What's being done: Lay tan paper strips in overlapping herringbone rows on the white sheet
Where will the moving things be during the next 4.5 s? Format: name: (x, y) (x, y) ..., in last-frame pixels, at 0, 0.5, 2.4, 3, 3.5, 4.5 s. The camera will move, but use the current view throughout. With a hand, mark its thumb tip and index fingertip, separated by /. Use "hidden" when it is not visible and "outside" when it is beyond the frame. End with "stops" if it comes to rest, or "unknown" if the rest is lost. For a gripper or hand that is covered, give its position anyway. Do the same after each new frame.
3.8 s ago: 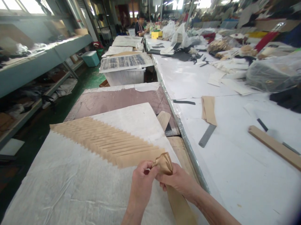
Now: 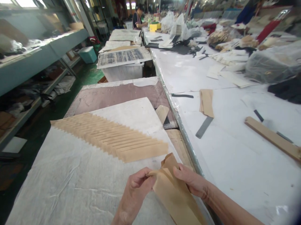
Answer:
bundle of tan paper strips: (181, 184) (184, 188) (174, 184) (182, 162) (181, 163) (187, 172)
tan paper strip: (169, 196) (174, 198) (159, 171) (146, 155) (148, 154) (151, 154)
left hand: (156, 176)/(156, 185) (158, 175)/(158, 182) (154, 173)/(157, 177) (129, 158)/(130, 164) (130, 157)/(129, 164) (132, 163)/(134, 159)
right hand: (171, 169)/(160, 173) (171, 177)/(161, 175) (168, 197)/(162, 195) (167, 149)/(167, 151) (166, 148)/(166, 148) (175, 148)/(177, 153)

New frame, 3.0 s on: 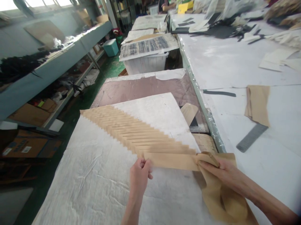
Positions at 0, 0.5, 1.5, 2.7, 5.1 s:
bundle of tan paper strips: (220, 182) (216, 182) (225, 195) (236, 197) hidden
tan paper strip: (170, 161) (171, 160) (175, 161) (178, 161) hidden
tan paper strip: hidden hidden hidden (186, 177) (183, 170)
left hand: (150, 160)/(150, 167) (150, 159)/(149, 165) (152, 166)/(155, 162) (155, 167)/(156, 173) (156, 167)/(156, 175)
right hand: (200, 161)/(196, 162) (196, 158)/(194, 157) (207, 159)/(209, 166) (211, 169)/(211, 170) unknown

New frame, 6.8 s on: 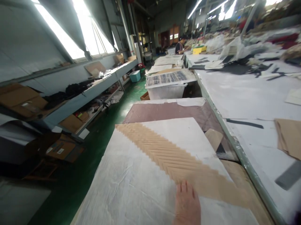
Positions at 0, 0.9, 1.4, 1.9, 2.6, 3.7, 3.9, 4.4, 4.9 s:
bundle of tan paper strips: hidden hidden hidden (70, 211) (93, 220) (128, 152) (127, 153) (130, 154) (123, 158)
tan paper strip: hidden hidden hidden hidden (83, 187) (118, 136) (118, 136) (115, 135) (113, 135)

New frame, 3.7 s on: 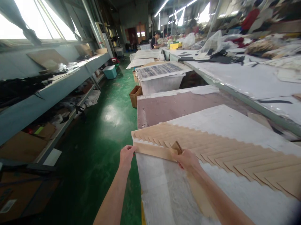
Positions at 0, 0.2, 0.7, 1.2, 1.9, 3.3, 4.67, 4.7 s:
bundle of tan paper strips: (190, 175) (190, 176) (211, 181) (227, 201) (197, 170) (193, 168) (198, 168) (198, 168)
left hand: (136, 146)/(135, 149) (137, 147)/(135, 150) (137, 148)/(133, 141) unknown
right hand: (173, 154)/(177, 162) (174, 155)/(178, 163) (189, 161)/(194, 165) (204, 173)/(205, 176) (178, 152)/(176, 149) stops

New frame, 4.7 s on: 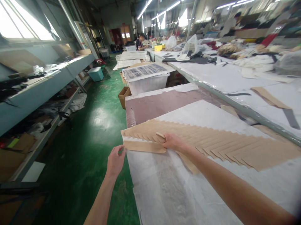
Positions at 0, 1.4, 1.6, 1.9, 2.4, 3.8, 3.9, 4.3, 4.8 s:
bundle of tan paper strips: (182, 156) (186, 163) (187, 163) (187, 164) hidden (207, 214) (207, 217) (206, 216) (197, 203)
tan paper strip: (144, 147) (148, 148) (148, 148) (148, 148) (149, 149) (152, 148) stops
left hand: (125, 150)/(125, 147) (130, 145)/(125, 145) stops
right hand: (164, 145)/(163, 142) (167, 146)/(168, 146) (168, 147)/(169, 146) (168, 147)/(170, 148) unknown

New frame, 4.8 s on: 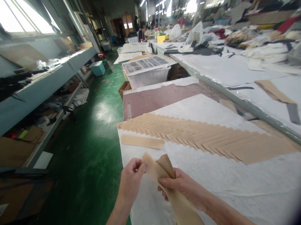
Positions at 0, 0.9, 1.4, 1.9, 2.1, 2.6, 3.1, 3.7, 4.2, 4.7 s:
bundle of tan paper strips: (175, 187) (181, 162) (181, 162) (181, 164) (180, 164) (191, 169) (188, 186) (181, 185) (184, 180) (184, 166)
tan paper strip: (161, 178) (146, 144) (146, 144) (147, 144) (146, 144) (148, 145) (147, 143) stops
tan paper strip: hidden hidden hidden hidden hidden hidden hidden (168, 171) (154, 166) (150, 147)
left hand: (147, 163)/(144, 169) (127, 140)/(127, 144) unknown
right hand: (161, 181)/(161, 185) (165, 145)/(168, 147) (167, 145)/(169, 148) (166, 145)/(168, 144) (167, 145)/(168, 143) (173, 150)/(175, 148) (171, 174)/(172, 179) (164, 173)/(164, 179) (173, 183)/(177, 187) (169, 151)/(175, 157)

